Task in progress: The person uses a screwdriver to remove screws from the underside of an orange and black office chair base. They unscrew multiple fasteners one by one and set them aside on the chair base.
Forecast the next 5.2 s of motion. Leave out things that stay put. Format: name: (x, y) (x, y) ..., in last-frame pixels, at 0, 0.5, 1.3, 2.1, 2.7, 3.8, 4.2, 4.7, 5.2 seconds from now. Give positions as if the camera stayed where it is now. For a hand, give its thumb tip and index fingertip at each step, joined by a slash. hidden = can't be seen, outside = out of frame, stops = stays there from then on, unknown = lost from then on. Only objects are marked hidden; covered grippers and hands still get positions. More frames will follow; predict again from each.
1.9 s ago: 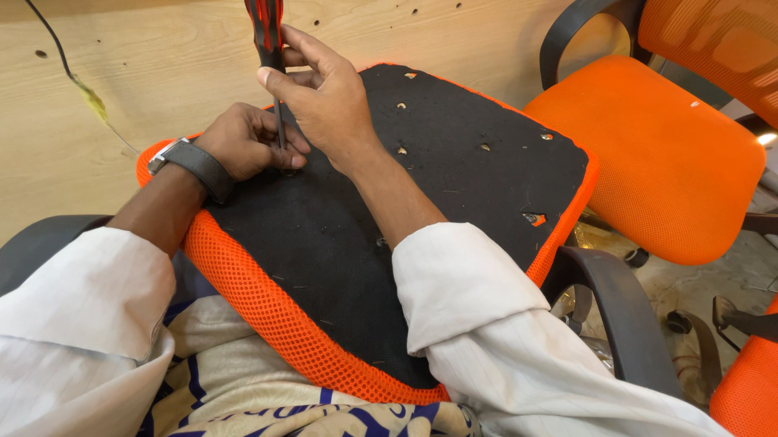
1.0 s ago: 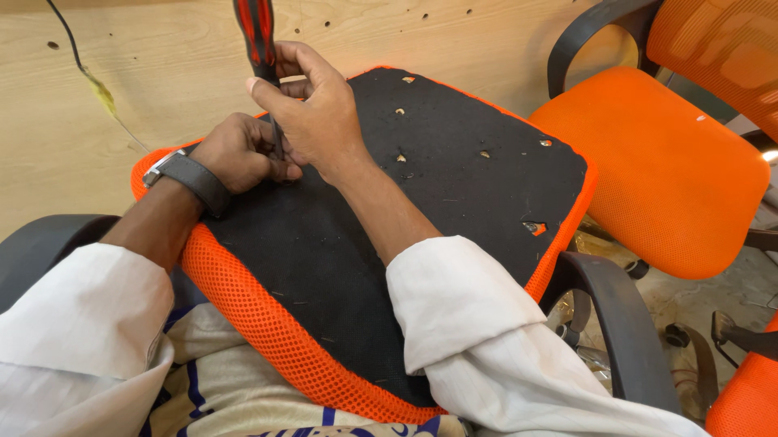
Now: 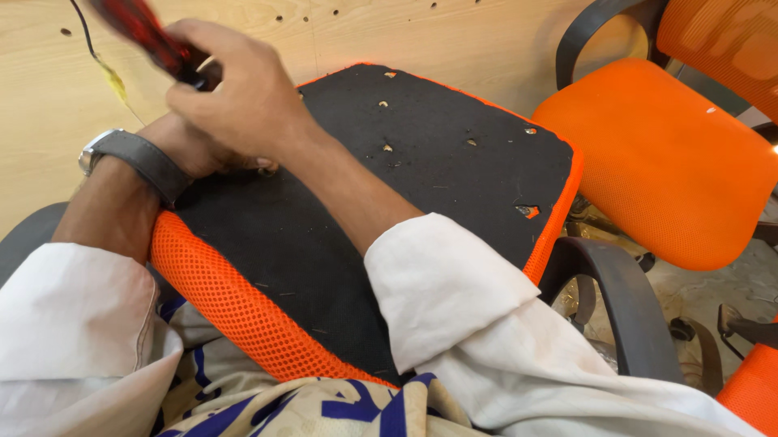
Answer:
red and black screwdriver: (185, 63) (233, 53) (280, 49) (303, 53) (274, 50) (225, 50) (223, 50) (205, 56) (208, 58)
left hand: (265, 150)/(270, 141) (273, 151)/(277, 148) (268, 147)/(276, 144) (267, 144)/(278, 139) (280, 154)/(281, 151) (238, 173)/(233, 164) (240, 171)/(236, 161) (241, 154)/(250, 139) (240, 144)/(256, 121)
right hand: (179, 87)/(165, 23) (225, 66)/(231, 39) (260, 62)/(273, 42) (286, 57)/(300, 53) (249, 57)/(264, 45) (189, 62)/(213, 47) (192, 63)/(213, 40) (199, 65)/(188, 21) (200, 76)/(197, 30)

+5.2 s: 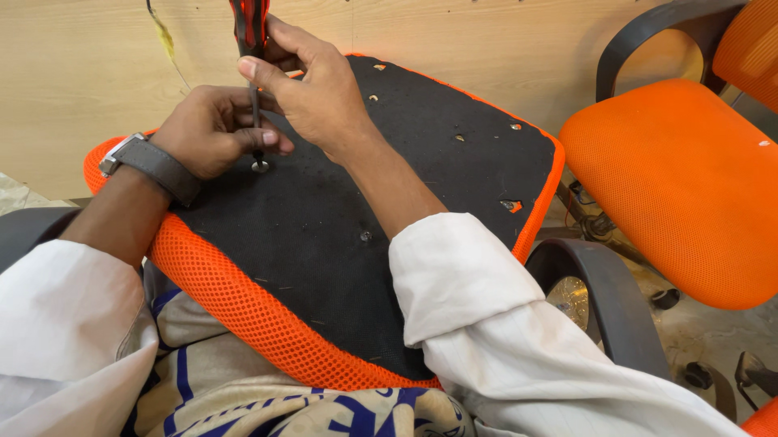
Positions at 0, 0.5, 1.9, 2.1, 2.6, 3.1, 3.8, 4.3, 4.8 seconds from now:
red and black screwdriver: (252, 49) (266, 50) (255, 78) (284, 57) (303, 43) (316, 47) (323, 52) (330, 58) (343, 72)
small metal screw: (260, 166) (260, 166) (260, 166) (260, 166) (283, 151) (282, 152) (269, 151) (268, 152) (277, 136)
left hand: (272, 134)/(289, 113) (274, 137)/(286, 116) (264, 137)/(267, 129) (262, 160)/(280, 135) (282, 163)/(297, 144) (286, 165)/(290, 146) (272, 174)/(273, 154) (274, 173)/(271, 156) (292, 160)/(283, 148)
right hand: (242, 66)/(245, 21) (245, 63)/(256, 54) (233, 99)/(245, 54) (259, 69)/(280, 56) (280, 44)/(297, 37) (290, 49)/(313, 33) (296, 56)/(320, 47) (302, 60)/(323, 55) (328, 87)/(341, 92)

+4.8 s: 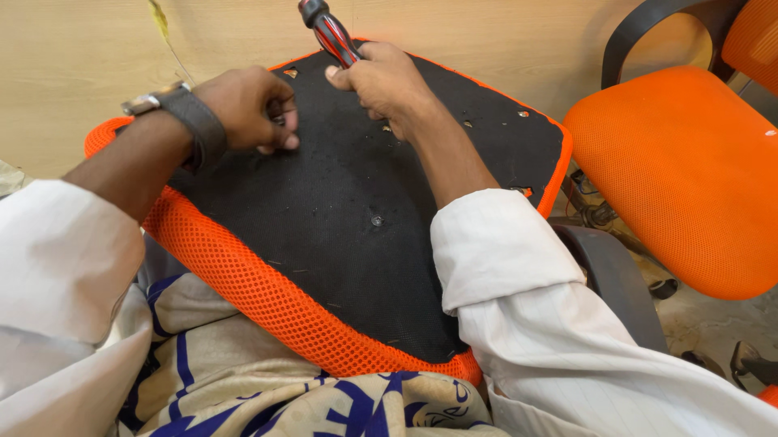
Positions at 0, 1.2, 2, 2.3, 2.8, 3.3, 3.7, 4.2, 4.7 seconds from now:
red and black screwdriver: (346, 57) (336, 68) (321, 58) (319, 74) (456, 75) (457, 98) (470, 118) (445, 81) (476, 80)
orange chair seat with black underside: (349, 199) (349, 199) (349, 199) (349, 199) (328, 212) (281, 203) (247, 218) (263, 213) (264, 229)
left hand: (293, 148)/(284, 135) (306, 83)/(313, 78) (288, 70)/(296, 74) (287, 100)/(286, 97) (260, 124)/(257, 121) (218, 100)/(216, 98) (236, 102)/(234, 98) (289, 109)/(280, 105) (293, 104)/(287, 99)
right hand: (331, 73)/(344, 78) (317, 95)/(322, 74) (300, 88)/(305, 64) (305, 109)/(324, 97) (445, 94)/(470, 95) (443, 116)/(476, 114) (448, 149)/(495, 129) (420, 96)/(436, 111) (467, 109)/(497, 109)

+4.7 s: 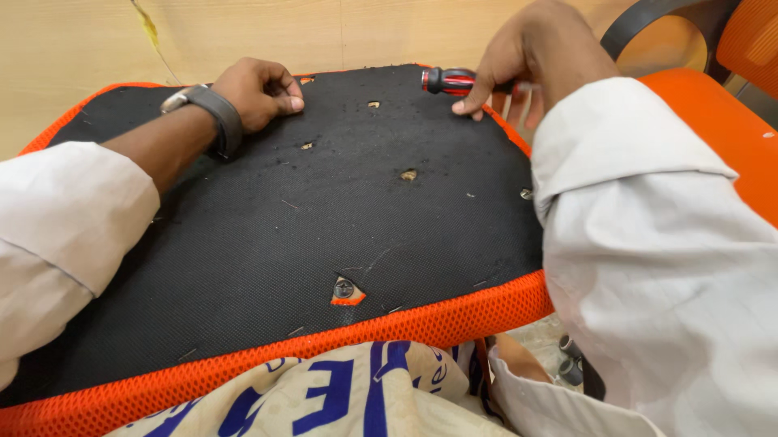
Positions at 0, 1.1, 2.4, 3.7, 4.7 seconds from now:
red and black screwdriver: (474, 84) (430, 84) (312, 85) (373, 56) (322, 22)
orange chair seat with black underside: (277, 212) (271, 213) (285, 208) (280, 195) (280, 195)
left hand: (303, 108)/(297, 104) (181, 112)/(172, 120) (292, 117)/(267, 101) (316, 121)/(329, 106) (310, 142)/(299, 133)
right hand: (466, 111)/(495, 110) (418, 75)/(425, 83) (309, 111)/(321, 111) (364, 76)/(376, 86) (291, 25)/(320, 25)

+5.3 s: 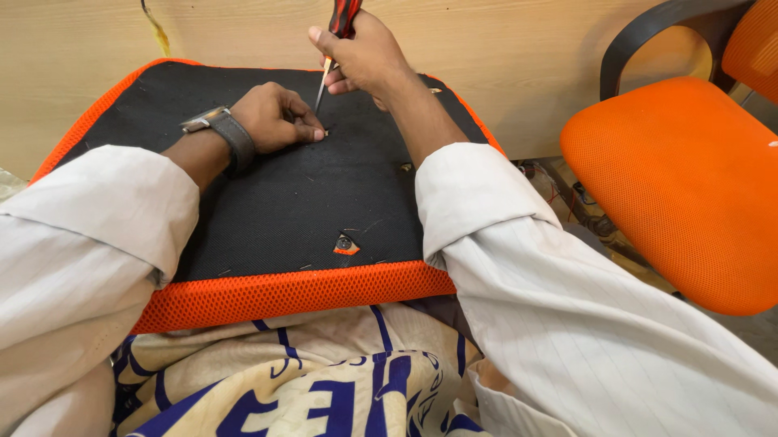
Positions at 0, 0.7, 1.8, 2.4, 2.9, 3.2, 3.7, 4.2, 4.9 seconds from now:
red and black screwdriver: (338, 30) (321, 41) (362, 56) (358, 63) (361, 66) (369, 66) (379, 73) (369, 68) (367, 70)
left hand: (316, 137)/(316, 130) (318, 137)/(314, 129) (334, 136)/(332, 124) (352, 138)/(346, 133) (351, 146)/(349, 140) (351, 145)/(356, 136) (357, 148)/(357, 138) (357, 144)/(357, 135) (353, 132)/(362, 123)
right hand: (315, 31)/(332, 41) (284, 40)/(319, 55) (333, 55)/(346, 70) (331, 70)/(350, 56) (337, 80)/(358, 59) (344, 69)/(353, 73) (348, 74)/(361, 82) (348, 80)/(359, 63) (337, 80)/(365, 78)

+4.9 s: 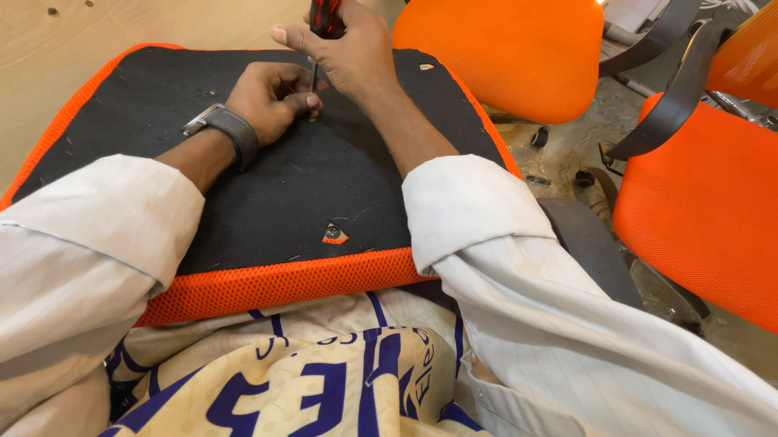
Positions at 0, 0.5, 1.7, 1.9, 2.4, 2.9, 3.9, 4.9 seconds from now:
red and black screwdriver: (321, 27) (318, 29) (347, 17) (335, 11) (331, 18) (336, 16) (301, 6) outside
left hand: (314, 98)/(322, 88) (316, 102)/(312, 100) (329, 97)/(327, 90) (321, 95)/(323, 86) (314, 91)/(311, 88) (309, 95)/(301, 85) (278, 92)/(280, 78) (274, 84)/(273, 67)
right hand: (288, 40)/(320, 37) (287, 43)/(309, 19) (310, 39)/(326, 31) (311, 24)/(311, 2) (293, 40)/(314, 34) (301, 22)/(318, 29) (274, 6)/outside (265, 7)/outside

